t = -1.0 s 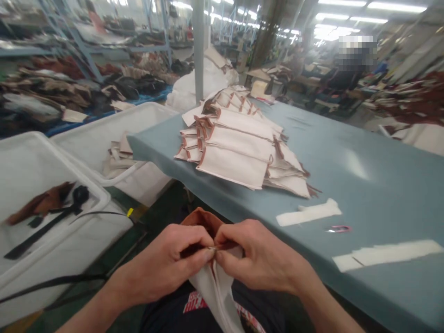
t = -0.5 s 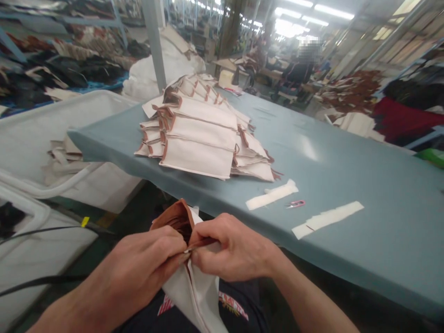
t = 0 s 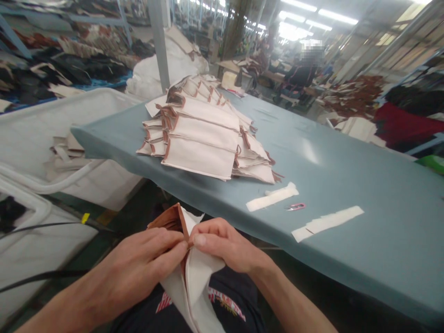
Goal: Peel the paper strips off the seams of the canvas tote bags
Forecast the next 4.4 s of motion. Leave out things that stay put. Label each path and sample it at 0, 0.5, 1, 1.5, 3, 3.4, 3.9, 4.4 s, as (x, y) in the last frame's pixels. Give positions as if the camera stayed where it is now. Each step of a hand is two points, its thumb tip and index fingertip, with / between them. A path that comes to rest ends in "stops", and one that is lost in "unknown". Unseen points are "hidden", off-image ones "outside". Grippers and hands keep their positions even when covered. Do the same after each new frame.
cream canvas tote bag with brown trim: (189, 273) (183, 281) (190, 285) (185, 284) (183, 269) (194, 266) (202, 255) (205, 232)
left hand: (170, 250)/(190, 252) (168, 256)/(178, 270) (168, 253)/(183, 251) (183, 250)/(173, 271) (179, 220)/(165, 251) (185, 236)/(174, 254) (195, 218)/(187, 238) (227, 224)/(225, 233)
right hand: (181, 247)/(197, 256) (165, 266)/(195, 272) (172, 279)/(198, 267) (177, 277)/(198, 272) (169, 237)/(193, 238) (175, 229)/(198, 238) (204, 217)/(209, 211) (253, 203)/(255, 205)

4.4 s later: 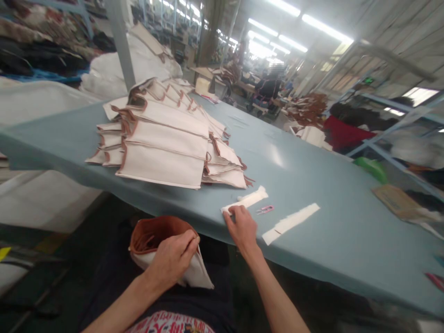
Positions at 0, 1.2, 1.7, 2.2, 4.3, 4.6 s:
cream canvas tote bag with brown trim: (173, 252) hidden hidden (119, 305) hidden (181, 272)
right hand: (227, 212)/(229, 214) (231, 212)/(231, 215) (232, 212)/(232, 214) (231, 206)/(229, 215) (215, 201)/(213, 215) (212, 204)/(213, 214)

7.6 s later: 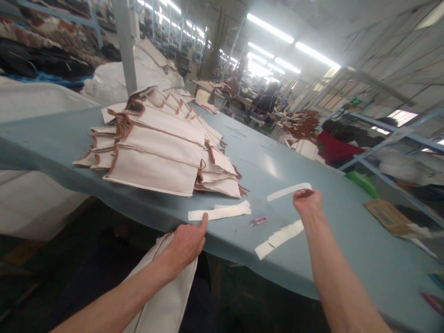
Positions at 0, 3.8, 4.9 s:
cream canvas tote bag with brown trim: (165, 291) (41, 306) (65, 290)
stack of white paper strips: (221, 212) (213, 218) (213, 218)
left hand: (204, 241)/(201, 230) (81, 276)/(112, 272) (110, 296)/outside

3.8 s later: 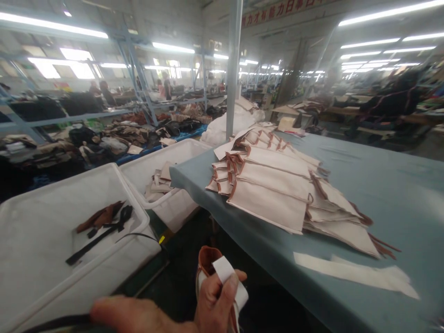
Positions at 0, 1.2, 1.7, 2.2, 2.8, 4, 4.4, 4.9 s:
cream canvas tote bag with brown trim: (212, 282) (238, 282) (238, 305) (238, 330) (230, 315) (245, 316) (262, 324) (267, 320)
white paper strip: hidden (243, 284) (251, 288) (264, 292) outside outside outside outside
left hand: (234, 274)/(240, 279) (273, 309)/outside unknown

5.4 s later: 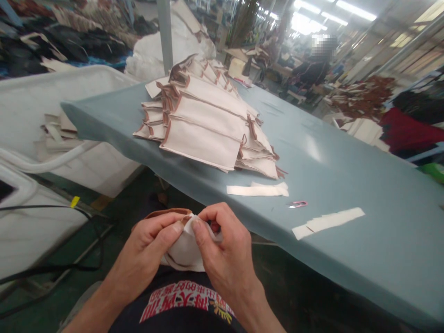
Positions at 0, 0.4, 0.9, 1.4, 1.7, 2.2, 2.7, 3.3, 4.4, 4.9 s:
cream canvas tote bag with brown trim: (183, 246) (182, 247) (181, 249) (185, 246) (190, 255) (177, 255) (188, 256) (188, 249) (182, 258) (199, 267)
white paper strip: (205, 231) (202, 229) (200, 232) (197, 233) (192, 241) (192, 241) (191, 235) (197, 227) (198, 295) (193, 295)
left hand: (186, 220)/(196, 224) (183, 217)/(189, 229) (183, 224)/(185, 233) (182, 228)/(186, 238) (181, 232)/(186, 241) (176, 234)/(179, 246) (190, 222)/(184, 232) (188, 203)/(184, 212) (199, 231)/(185, 252) (194, 234)/(195, 246)
right hand: (199, 218)/(195, 230) (195, 219)/(193, 228) (190, 223)/(190, 231) (184, 223)/(189, 230) (185, 224)/(190, 230) (180, 238)/(188, 242) (188, 230)/(194, 237) (196, 236)/(204, 236) (163, 250)/(173, 225) (189, 248)/(219, 247)

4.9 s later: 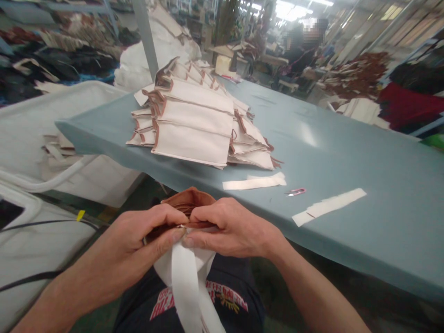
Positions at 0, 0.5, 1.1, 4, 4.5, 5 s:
cream canvas tote bag with brown trim: (191, 259) (185, 261) (184, 262) (206, 243) (201, 215) (194, 225)
white paper strip: (185, 285) (181, 282) (181, 284) (210, 179) (201, 204) (196, 219)
left hand: (184, 229)/(187, 241) (174, 235)/(186, 241) (170, 237)/(181, 229) (210, 310)/(212, 286) (160, 195)/(191, 216) (179, 211)/(181, 231)
right hand: (180, 243)/(210, 239) (177, 243)/(196, 243) (170, 246)/(195, 248) (226, 197)/(234, 210) (227, 206)/(228, 216) (213, 237)/(215, 244)

